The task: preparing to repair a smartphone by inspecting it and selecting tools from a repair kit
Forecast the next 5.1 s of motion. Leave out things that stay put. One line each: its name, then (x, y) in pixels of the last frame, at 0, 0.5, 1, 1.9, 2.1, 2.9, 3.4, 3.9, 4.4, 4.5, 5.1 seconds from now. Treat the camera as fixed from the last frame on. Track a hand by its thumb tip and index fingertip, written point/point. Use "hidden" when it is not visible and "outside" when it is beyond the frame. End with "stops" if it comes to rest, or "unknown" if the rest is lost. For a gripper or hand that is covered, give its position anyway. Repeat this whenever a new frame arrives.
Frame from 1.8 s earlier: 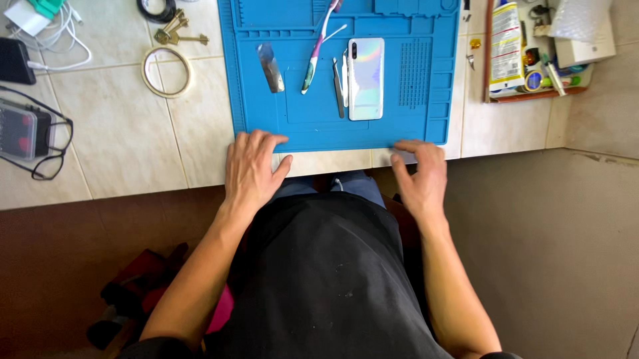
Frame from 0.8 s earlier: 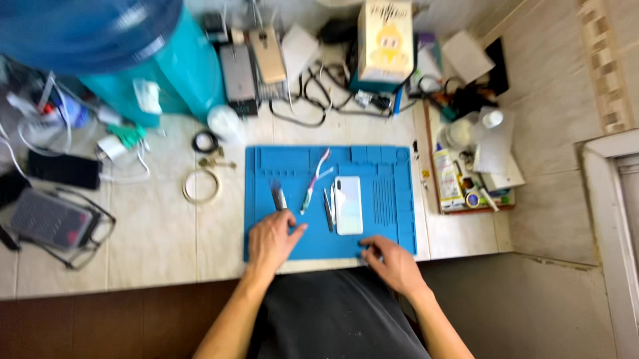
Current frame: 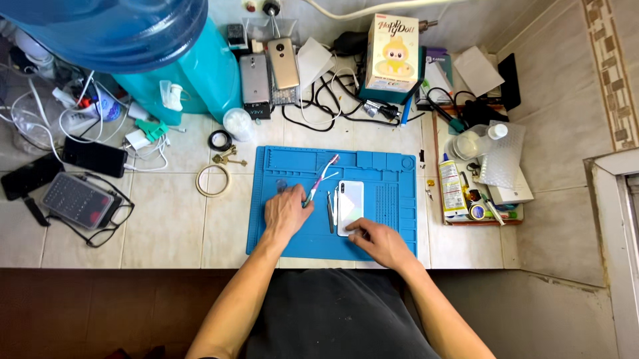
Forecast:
pink and white toothbrush: (318, 182) (327, 178) (376, 179) (278, 170) (265, 169) (280, 159) stops
left hand: (312, 205)/(302, 203) (328, 208)/(330, 211) (298, 250)/(302, 235) (295, 205)/(299, 203) (282, 209)/(270, 209) (290, 212)/(286, 195) (284, 214)/(277, 189) (284, 214)/(283, 190) (288, 208)/(286, 186) (290, 207)/(290, 179) (344, 229)/(344, 209)
right hand: (351, 239)/(348, 230) (336, 209)/(327, 220) (381, 212)/(368, 216) (303, 226)/(303, 239) (318, 225)/(316, 231) (336, 226)/(334, 232) (345, 227)/(342, 230) (350, 226)/(347, 229) (359, 216)/(362, 210) (360, 213)/(365, 205) (362, 208)/(369, 205)

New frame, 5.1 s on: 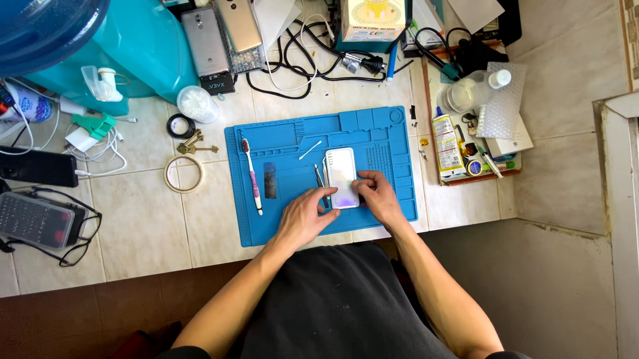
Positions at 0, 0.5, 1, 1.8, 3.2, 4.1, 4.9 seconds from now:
white iridescent smartphone: (341, 178) (344, 177) (346, 176) (342, 172) (348, 164) (347, 175) (347, 193)
left hand: (337, 213)/(335, 190) (334, 205)/(330, 187) (334, 186)/(334, 184) (335, 189)/(334, 188) (312, 228)/(314, 221) (335, 205)/(331, 185) (331, 182)/(335, 187)
right hand: (354, 184)/(360, 177) (351, 184)/(350, 181) (358, 178)/(357, 186) (349, 178)/(364, 159) (357, 154)/(335, 163) (353, 191)/(348, 164) (364, 182)/(357, 184)

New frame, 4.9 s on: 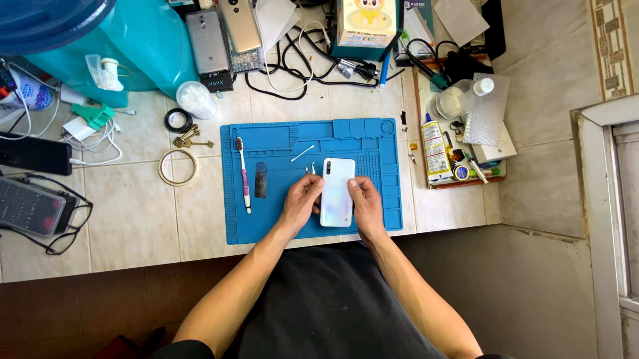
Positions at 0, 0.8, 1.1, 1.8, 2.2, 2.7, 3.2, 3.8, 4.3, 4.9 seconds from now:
white iridescent smartphone: (337, 192) (345, 188) (345, 186) (352, 187) (347, 184) (349, 182) (346, 188) (340, 182) (344, 183) (348, 186)
left hand: (322, 180)/(326, 186) (336, 206)/(335, 198) (336, 203)/(337, 196) (344, 207)/(340, 195) (341, 204)/(338, 193) (343, 204)/(340, 190) (344, 201)/(342, 186) (338, 187)/(332, 170) (332, 194)/(327, 173) (328, 207)/(328, 190)
right hand: (354, 182)/(348, 184) (352, 163)/(364, 159) (362, 160)/(360, 157) (378, 154)/(365, 155) (366, 168)/(362, 161) (360, 172)/(351, 165) (354, 175)/(343, 168) (343, 182)/(350, 164) (362, 173)/(355, 167) (361, 181)/(362, 174)

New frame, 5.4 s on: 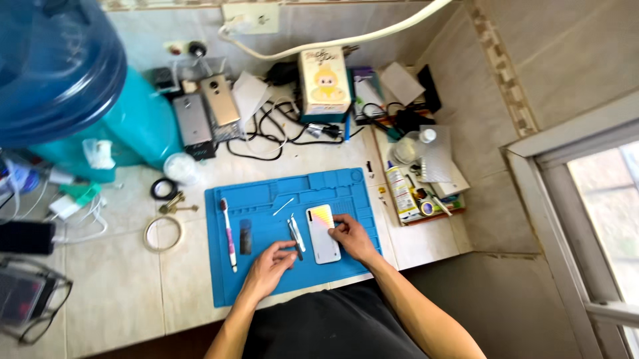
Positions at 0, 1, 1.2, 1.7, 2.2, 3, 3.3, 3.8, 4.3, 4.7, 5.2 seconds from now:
clear tub of cotton swabs: (184, 169) (184, 169) (184, 169) (184, 169) (184, 169) (184, 169) (185, 170) (253, 163) (238, 166) (246, 174) (247, 194)
black tweezers: (296, 240) (296, 240) (296, 240) (296, 240) (283, 231) (289, 241) stops
left hand: (298, 257)/(298, 244) (299, 258)/(304, 244) (302, 258)/(304, 246) (301, 255)/(303, 241) (298, 256)/(297, 242) (208, 199)/(196, 185) (202, 180)/(180, 165) (256, 171)/(245, 159) (246, 179)/(235, 153) (253, 185)/(238, 159) (251, 206)/(244, 176)

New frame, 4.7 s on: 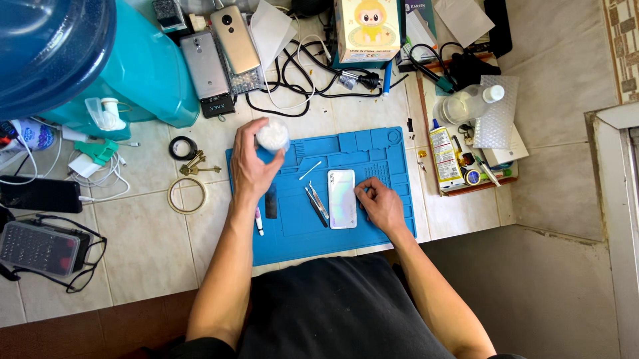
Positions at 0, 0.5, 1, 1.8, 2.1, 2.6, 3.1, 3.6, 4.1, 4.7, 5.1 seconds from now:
pink and white toothbrush: (258, 212) (258, 212) (258, 212) (258, 212) (258, 212) (264, 214) (331, 209) (368, 198) (366, 194) stops
clear tub of cotton swabs: (272, 136) (273, 157) (266, 128) stops
left hand: (280, 149)/(263, 119) (278, 171)/(269, 140) (274, 144)/(260, 112) (246, 188)/(232, 169) (246, 209)/(240, 204) (269, 214)/(260, 200) (320, 215)/(316, 202) (307, 215)/(312, 214) (275, 205)/(261, 183) (275, 205)/(273, 177) (291, 209)/(290, 204)
right hand: (360, 190)/(359, 191) (360, 190)/(358, 191) (361, 192)/(360, 192) (359, 191)/(358, 192) (359, 193)/(358, 194) (361, 195)/(360, 195) (338, 216)/(335, 218) (366, 203)/(372, 210) (367, 206)/(377, 214) (365, 207)/(372, 207) (354, 206)/(356, 203)

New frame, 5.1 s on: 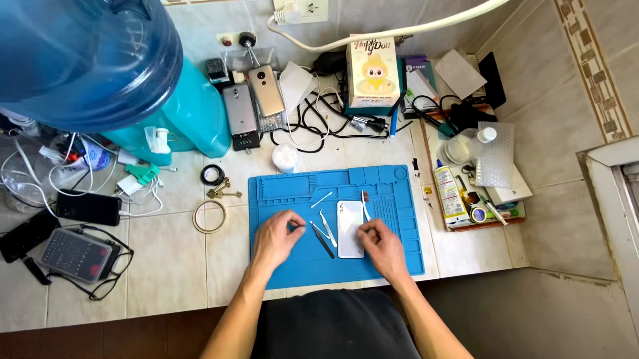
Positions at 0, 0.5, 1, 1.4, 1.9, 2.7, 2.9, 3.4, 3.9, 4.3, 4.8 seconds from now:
pink and white toothbrush: (367, 219) (367, 219) (384, 216) (388, 220) (408, 220) (410, 220) (414, 220) stops
thin metal pry blade: (294, 225) (367, 233) (390, 226) (395, 226) (416, 228) (415, 228) (402, 237) (402, 237) (397, 236) (396, 237) (396, 230)
black tweezers: (323, 241) (323, 241) (327, 245) (325, 244) (328, 241) (331, 241) (331, 240) (327, 234) (335, 234) stops
white cotton swab: (321, 199) (321, 199) (321, 199) (321, 199) (321, 199) (321, 199) (321, 199) (321, 199) (323, 199) (324, 199) (374, 225)
left hand: (301, 230)/(301, 226) (338, 225)/(331, 228) (325, 244)/(325, 233) (327, 241)/(326, 235) (329, 235)/(324, 232) (329, 235)/(324, 231) (328, 242)/(325, 228) (334, 244)/(332, 238) (320, 205)/(314, 203) (316, 205)/(315, 205) (373, 232)/(372, 232)
right hand: (361, 233)/(363, 231) (358, 237)/(352, 242) (380, 233)/(394, 230) (385, 230)/(395, 232) (404, 231)/(414, 235) (404, 232)/(417, 236) (396, 241)/(408, 241) (399, 240)/(407, 236) (392, 240)/(403, 238) (388, 242)/(399, 242) (381, 231)/(380, 231)

